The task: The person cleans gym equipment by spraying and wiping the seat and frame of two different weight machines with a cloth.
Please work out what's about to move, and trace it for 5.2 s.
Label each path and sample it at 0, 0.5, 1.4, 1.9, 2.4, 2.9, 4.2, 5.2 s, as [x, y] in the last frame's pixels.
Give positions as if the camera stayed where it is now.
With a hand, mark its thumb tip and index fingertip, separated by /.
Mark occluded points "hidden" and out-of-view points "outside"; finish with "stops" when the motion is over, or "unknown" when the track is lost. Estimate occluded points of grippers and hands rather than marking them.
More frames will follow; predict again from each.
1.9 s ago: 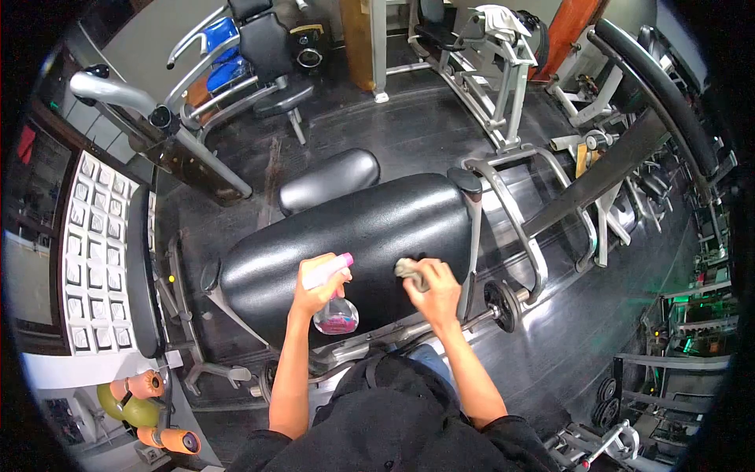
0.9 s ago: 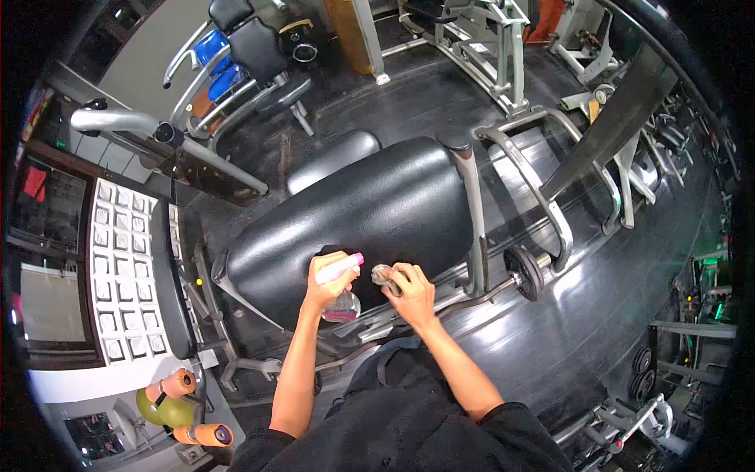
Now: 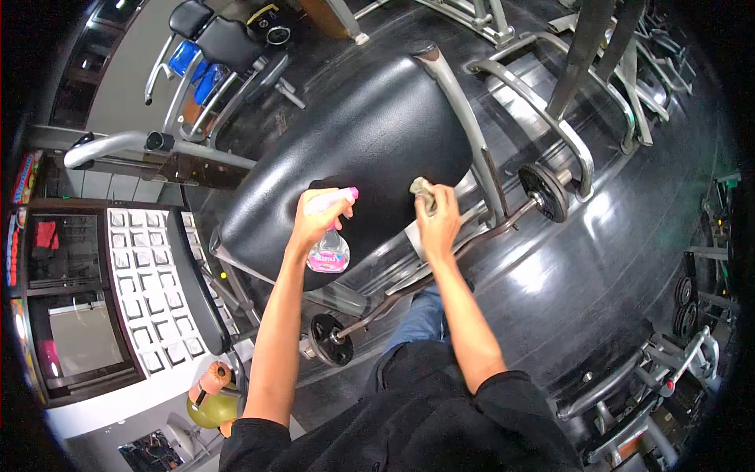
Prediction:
clear spray bottle with pink nozzle: [329, 238] [330, 237] [331, 236] [332, 236] [332, 237] [333, 238] [346, 196] [346, 201]
beige cleaning cloth: [422, 191] [433, 202] [411, 245] [441, 215] [442, 205] [437, 202] [429, 199] [387, 164]
left hand: [352, 196]/[354, 203] [352, 196]/[355, 199] [351, 198]/[351, 205] [349, 196]/[350, 203] [346, 197]/[350, 201] [349, 191]/[353, 197] [364, 148]/[364, 160] [366, 141]/[365, 156]
right hand: [420, 197]/[428, 184] [427, 204]/[438, 196] [419, 222]/[409, 226] [455, 189]/[448, 192] [456, 183]/[458, 191] [437, 193]/[446, 195] [432, 203]/[440, 189] [384, 167]/[390, 151]

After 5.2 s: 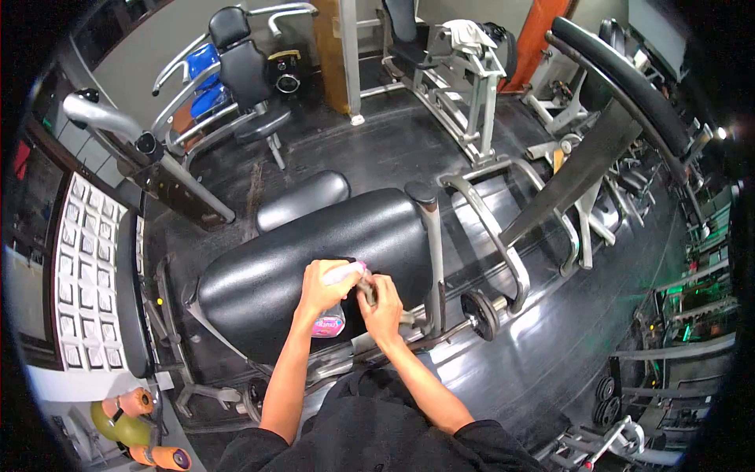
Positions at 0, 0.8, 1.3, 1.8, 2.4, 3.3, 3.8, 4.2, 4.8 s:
clear spray bottle with pink nozzle: [329, 310] [318, 285] [333, 280] [334, 280] [334, 276] [335, 266] [336, 269] stops
beige cleaning cloth: [367, 287] [406, 240] [408, 222] [389, 217] [391, 202] [380, 189] [400, 197] [411, 212] [412, 243]
left hand: [359, 268]/[352, 277] [338, 227]/[344, 234] [341, 218]/[348, 231] [341, 220]/[348, 230] [337, 218]/[347, 227] [335, 217]/[345, 229] [334, 217]/[343, 224] stops
right hand: [364, 288]/[372, 276] [405, 243]/[412, 234] [405, 224]/[409, 214] [385, 219]/[386, 207] [392, 203]/[391, 196] [379, 189]/[386, 183] [401, 199]/[406, 192] [410, 215]/[413, 205] [411, 249]/[417, 234]

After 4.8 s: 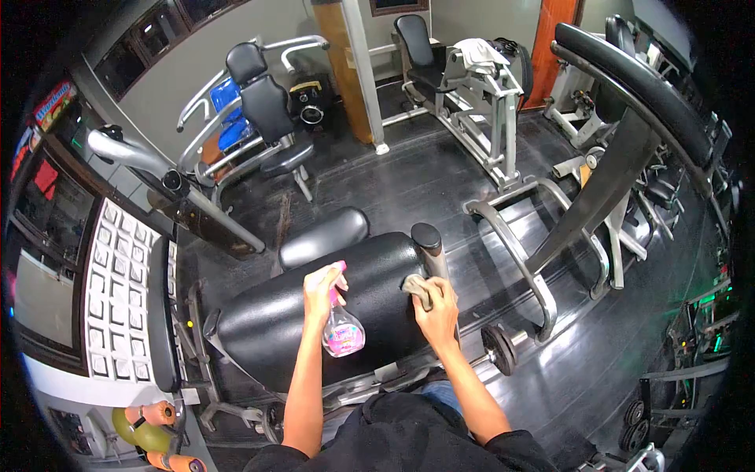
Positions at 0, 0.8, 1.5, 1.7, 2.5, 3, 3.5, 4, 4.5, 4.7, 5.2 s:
clear spray bottle with pink nozzle: [341, 319] [372, 352] [366, 351] [367, 350] [371, 351] [372, 351] [371, 351] [370, 351] [370, 354] [369, 354] [403, 332]
beige cleaning cloth: [416, 288] [422, 280] [435, 309] [424, 285] [443, 307] [410, 361] [437, 287] [443, 313] [443, 308] [451, 314] [469, 291]
left hand: [337, 262]/[347, 270] [400, 304]/[395, 318] [398, 319]/[390, 329] [394, 319]/[390, 328] [396, 320]/[391, 329] [395, 322]/[391, 329] [392, 324]/[392, 329] [398, 322]/[393, 330] [406, 318]/[397, 329] [408, 316]/[398, 329] [415, 271]/[414, 291]
right hand: [416, 294]/[421, 279] [418, 281]/[426, 268] [432, 308]/[442, 300] [420, 288]/[432, 278] [443, 307]/[447, 303] [427, 342]/[420, 337] [436, 286]/[439, 279] [440, 309]/[444, 304] [440, 301]/[445, 294] [447, 312]/[449, 307] [464, 279]/[458, 275]

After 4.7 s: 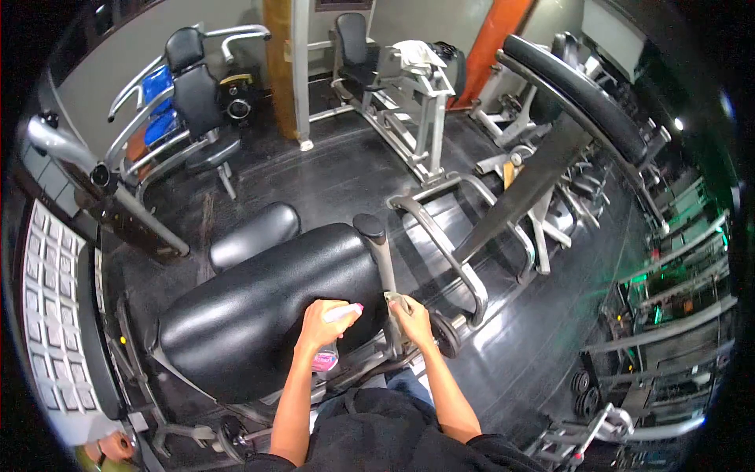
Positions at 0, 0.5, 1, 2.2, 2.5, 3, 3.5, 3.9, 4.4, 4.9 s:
clear spray bottle with pink nozzle: [326, 349] [360, 322] [359, 294] [359, 290] [358, 291] [365, 299] [382, 319] [373, 333] [366, 335] [366, 333]
beige cleaning cloth: [398, 302] [413, 278] [408, 234] [362, 210] [377, 233] [384, 271] [395, 259] [389, 292] [384, 264] [386, 271]
left hand: [360, 305]/[350, 320] [365, 259]/[364, 280] [357, 233]/[359, 249] [356, 240]/[360, 253] [352, 240]/[358, 248] [360, 248]/[363, 261] [377, 268]/[377, 284] [371, 299]/[373, 306] [372, 303]/[371, 314] [369, 304]/[370, 312]
right hand: [394, 300]/[394, 295] [408, 266]/[400, 264] [404, 236]/[397, 226] [358, 213]/[357, 210] [372, 234]/[369, 226] [384, 277]/[381, 261] [394, 264]/[395, 249] [388, 297]/[387, 282] [384, 269]/[387, 255] [386, 276]/[389, 263]

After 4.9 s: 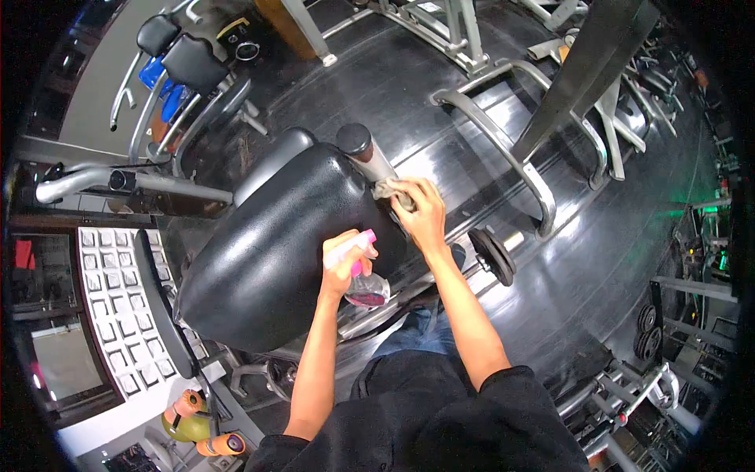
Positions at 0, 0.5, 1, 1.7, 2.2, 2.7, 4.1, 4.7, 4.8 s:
clear spray bottle with pink nozzle: [365, 278] [364, 279] [390, 314] [413, 301] [390, 326] [381, 320] [378, 321] [380, 328] [380, 328]
beige cleaning cloth: [392, 192] [422, 235] [463, 304] [461, 323] [417, 250] [410, 248] [424, 282] [433, 283] [425, 278]
left hand: [363, 242]/[371, 249] [364, 236]/[372, 248] [405, 271]/[398, 281] [409, 269]/[412, 279] [388, 309]/[389, 314] [378, 303]/[382, 308] [377, 306]/[379, 311] [381, 312]/[383, 317] [380, 312]/[383, 317]
right hand: [394, 198]/[394, 181] [418, 241]/[423, 229] [463, 289]/[466, 282] [462, 314]/[464, 308] [412, 257]/[420, 245] [402, 248]/[411, 240] [434, 268]/[432, 265] [450, 272]/[443, 269] [445, 268]/[436, 264]

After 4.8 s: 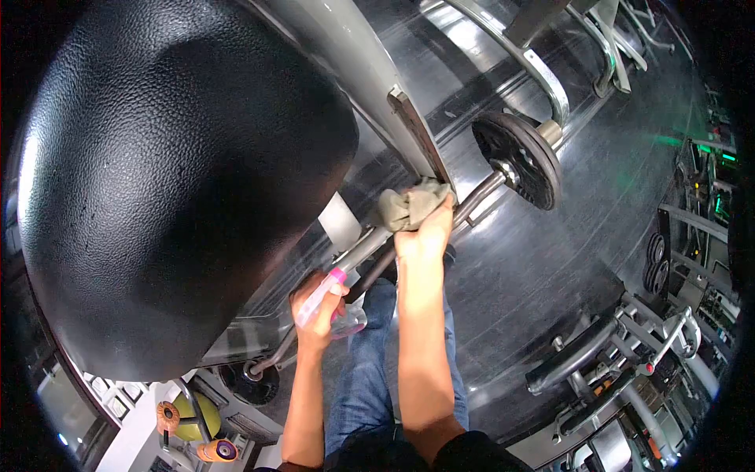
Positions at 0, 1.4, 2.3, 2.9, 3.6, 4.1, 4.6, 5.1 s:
clear spray bottle with pink nozzle: [342, 314] [335, 302] [243, 419] [92, 281] [148, 41] [191, 13] outside outside
beige cleaning cloth: [412, 205] [397, 221] [509, 335] [552, 112] outside outside outside [360, 27]
left hand: [336, 285]/[344, 290] [335, 268]/[342, 278] [230, 362]/[249, 351] unknown
right hand: [447, 184]/[429, 177] [426, 197]/[418, 189] [532, 298]/[520, 260] [556, 39]/[515, 17] outside outside outside [334, 11]/[343, 23]

